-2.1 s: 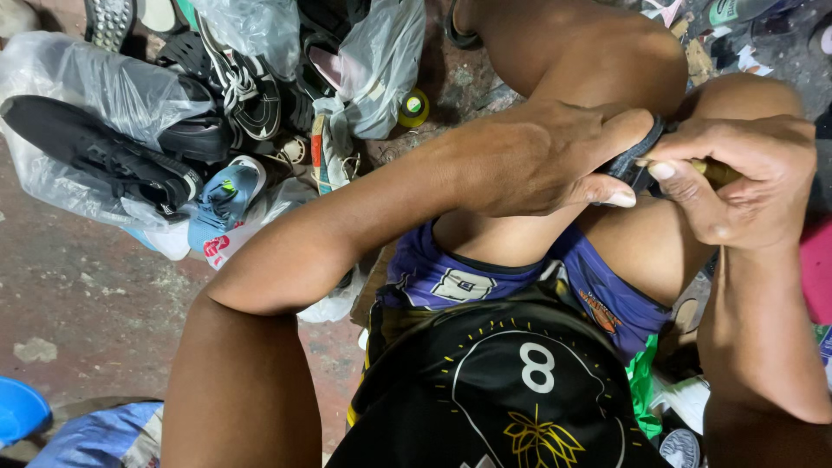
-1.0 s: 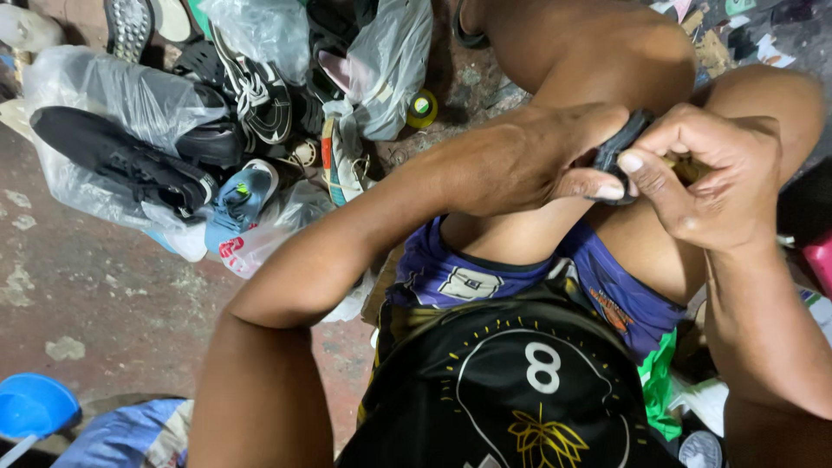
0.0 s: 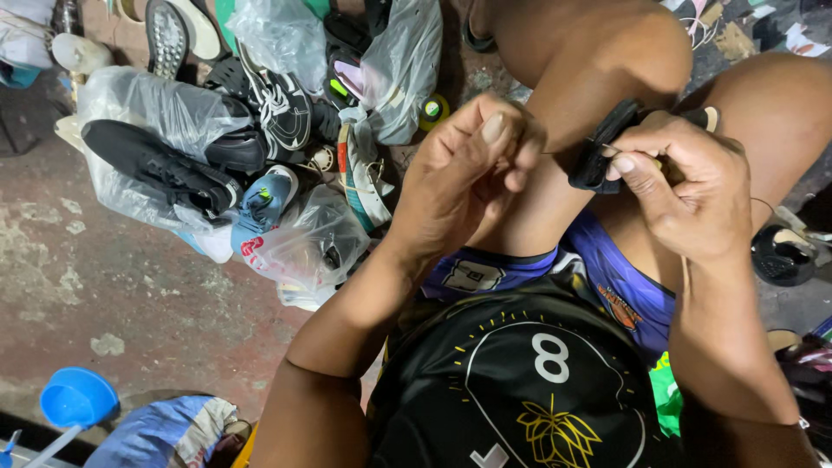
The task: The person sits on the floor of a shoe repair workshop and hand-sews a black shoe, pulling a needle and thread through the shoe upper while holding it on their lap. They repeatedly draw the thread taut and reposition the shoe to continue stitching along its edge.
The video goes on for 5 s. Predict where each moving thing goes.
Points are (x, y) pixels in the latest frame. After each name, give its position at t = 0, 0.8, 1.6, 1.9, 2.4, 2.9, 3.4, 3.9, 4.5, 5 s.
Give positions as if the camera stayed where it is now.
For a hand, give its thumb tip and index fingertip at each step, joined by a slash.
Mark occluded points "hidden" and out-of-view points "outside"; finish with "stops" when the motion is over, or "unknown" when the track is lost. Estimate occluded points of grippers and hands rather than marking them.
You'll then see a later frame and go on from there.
black strappy sandal: (619, 137) (546, 61) (726, 32) (785, 61) outside outside outside stops
wooden-handled stitching awl: (611, 151) (521, 79) hidden hidden hidden hidden outside outside outside outside
dark sewing thread: (559, 152) (479, 72) (690, 52) (687, 59) (683, 69) (744, 74) outside outside outside outside
left hand: (509, 126)/(515, 151) (493, 76)/(490, 55) (700, 23)/outside (814, 63)/outside outside outside outside outside outside outside
right hand: (620, 155)/(618, 154) (527, 70)/(531, 67) (705, 49)/(722, 75) (775, 89)/(793, 113) outside outside (802, 170)/outside outside outside outside

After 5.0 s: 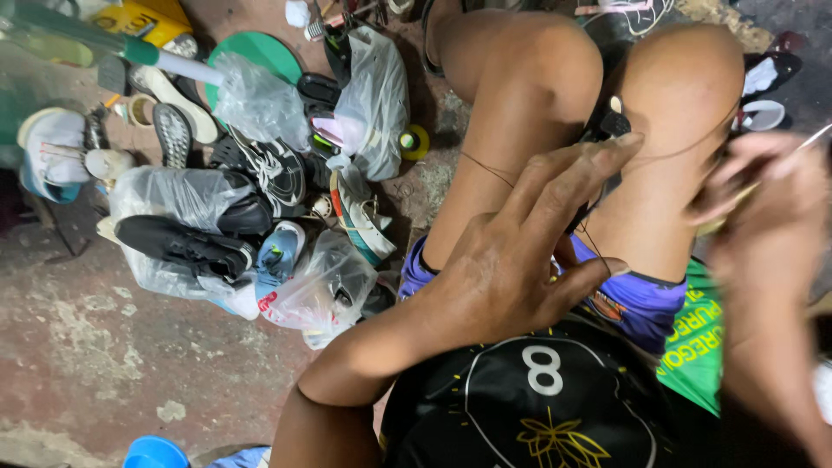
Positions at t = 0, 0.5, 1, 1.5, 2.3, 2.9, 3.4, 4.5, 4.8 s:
black strappy sandal: (607, 130) (607, 130) (587, 175) (573, 171) (575, 184) (568, 175) (561, 162) stops
wooden-handled stitching awl: (767, 175) (687, 207) (616, 235) (597, 225) (603, 252) (626, 243) (623, 232) (656, 217) (674, 143)
dark sewing thread: (624, 175) (676, 167) (695, 212) (682, 235) (670, 198) (686, 173) (558, 215) (637, 172) (574, 215)
left hand: (608, 268)/(610, 142) (616, 267)/(631, 171) (497, 247)/(508, 250) (494, 232)/(451, 256) (544, 241)/(532, 226) (552, 254)/(535, 234) (503, 219)/(503, 209) (539, 245)/(495, 237) (558, 234)/(503, 220)
right hand: (756, 171)/(736, 145) (677, 239)/(659, 201) (545, 245)/(593, 181) (529, 227)/(558, 186) (547, 267)/(601, 167) (581, 239)/(589, 220) (577, 219)/(588, 230) (668, 204)/(650, 244) (647, 143)/(644, 182)

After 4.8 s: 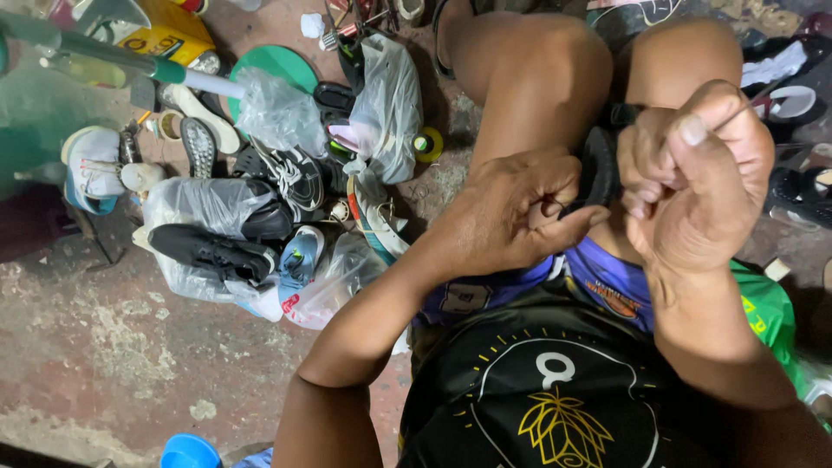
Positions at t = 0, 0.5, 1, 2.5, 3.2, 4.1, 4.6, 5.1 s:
black strappy sandal: (601, 159) (601, 159) (581, 144) (697, 107) (651, 109) (614, 86) (639, 90) (630, 92)
wooden-handled stitching awl: (722, 124) (715, 39) (645, 198) (590, 178) (588, 200) (566, 144) (613, 149) (588, 159)
dark sewing thread: (616, 199) (561, 158) (733, 117) (733, 117) hidden hidden (552, 192) (528, 189)
left hand: (599, 218)/(543, 206) (590, 161)/(526, 163) (548, 199)/(524, 156) (582, 190)/(564, 128) (549, 198)/(526, 157) (519, 176)/(501, 134) (541, 200)/(520, 162) (524, 193)/(503, 168)
right hand: (693, 124)/(689, 164) (697, 42)/(686, 101) (676, 156)/(660, 188) (601, 179)/(585, 152) (573, 189)/(548, 165) (571, 142)/(562, 132) (591, 148)/(608, 148) (562, 153)/(581, 149)

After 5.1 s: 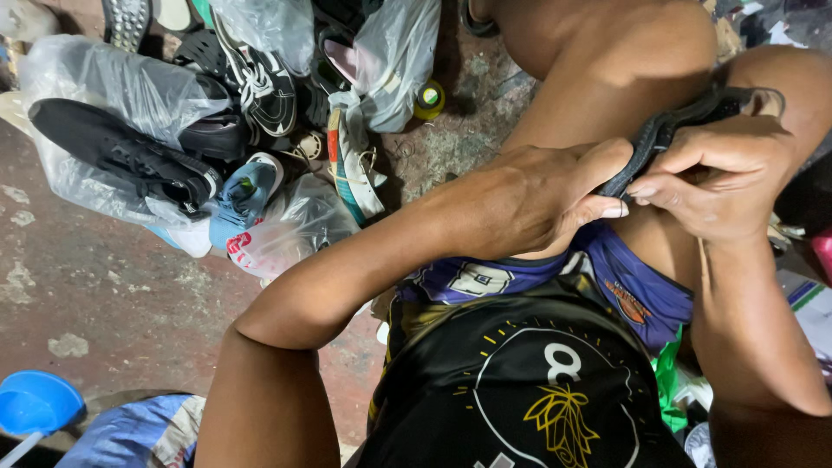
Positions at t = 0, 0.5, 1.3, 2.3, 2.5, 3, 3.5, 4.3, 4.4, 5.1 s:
black strappy sandal: (676, 125) (668, 125) (668, 136) (694, 145) (690, 142) (684, 145) (688, 162) (672, 161) (668, 157) (675, 161)
wooden-handled stitching awl: (657, 186) (679, 181) (674, 200) (724, 199) (721, 191) (694, 202) (632, 210) (641, 221) (612, 202) hidden
dark sewing thread: (621, 208) (609, 205) hidden hidden (509, 175) (570, 201) (571, 187) (559, 219) (556, 206) (564, 207)
left hand: (618, 211)/(604, 179) (608, 210)/(592, 175) (606, 224)/(595, 190) (517, 131)/(508, 91) (602, 231)/(611, 172) (539, 180)/(556, 179) (563, 200)/(573, 173) (573, 202)/(555, 200) (556, 194)/(545, 194) (559, 191)/(563, 186)
right hand: (634, 173)/(650, 174) (624, 175)/(634, 169) (625, 189)/(621, 178) (685, 202)/(680, 187) (683, 193)/(674, 177) (648, 196)/(637, 185) (627, 201)/(620, 188) (618, 209)/(618, 203) (619, 202)/(617, 199) (604, 210)/(640, 225)

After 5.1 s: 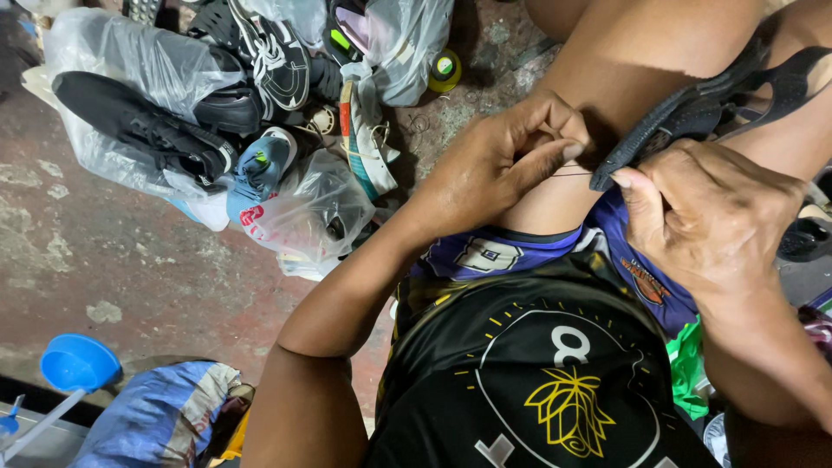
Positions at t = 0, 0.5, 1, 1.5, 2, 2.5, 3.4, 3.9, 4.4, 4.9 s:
black strappy sandal: (702, 110) (726, 100) (740, 104) (732, 101) (731, 111) (724, 109) (808, 146) stops
wooden-handled stitching awl: hidden hidden (650, 173) (690, 187) (669, 229) (716, 202) (777, 236) (764, 241) (776, 238) (755, 237)
dark sewing thread: (576, 170) (581, 171) (522, 130) (523, 132) (524, 134) (634, 189) (676, 228) (726, 236) (717, 225) (668, 226)
left hand: (570, 150)/(574, 144) (620, 197)/(651, 112) (624, 177)/(651, 141) (623, 176)/(645, 141) (626, 192)/(657, 147) (627, 198)/(648, 163) (621, 143)/(640, 97) (751, 250)/(777, 226) (767, 213)/(772, 195) (722, 250)/(770, 207)
right hand: (618, 170)/(660, 188) (647, 165)/(682, 184) (671, 188)/(675, 170) (680, 198)/(674, 191) (659, 211)/(623, 229) (719, 206)/(697, 177) (809, 253)/(761, 254) (790, 258)/(745, 260) (782, 246)/(740, 245) (769, 242)/(725, 239)

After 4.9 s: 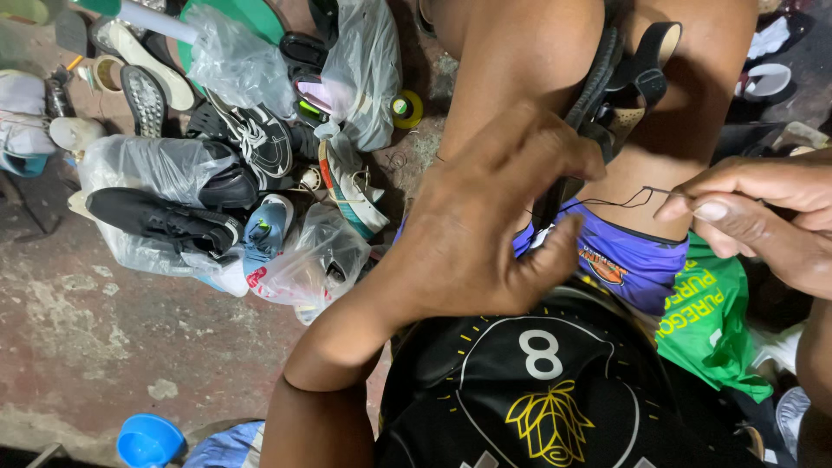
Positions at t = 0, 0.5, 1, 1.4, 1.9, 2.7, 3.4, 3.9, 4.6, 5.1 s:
black strappy sandal: (611, 104) (611, 104) (611, 104) (611, 104) (611, 104) (611, 104) (611, 104) (611, 104) (571, 120) (564, 125)
wooden-handled stitching awl: (689, 196) (690, 187) (636, 218) (649, 196) (579, 234) (654, 254) (639, 258) (625, 255) (542, 196) (536, 194)
dark sewing thread: (611, 203) (642, 188) (597, 196) (573, 172) (531, 159) (466, 181) (644, 168) (654, 171) (431, 177) (641, 178)
left hand: (573, 218)/(586, 170) (623, 202)/(620, 181) (594, 176)/(578, 167) (534, 183)/(546, 139) (491, 172)/(494, 137) (606, 287)/(613, 171) (602, 298)/(581, 161) (524, 249)/(515, 249) (362, 161)/(303, 197) (455, 194)/(428, 149)
right hand: (701, 198)/(664, 205) (710, 194)/(673, 199) (662, 219)/(632, 210) (619, 204)/(609, 184) (553, 239)/(565, 230) (606, 251)/(635, 258) (654, 261)/(649, 223) (562, 275)/(605, 207) (480, 198)/(498, 155) (486, 203)/(500, 151)

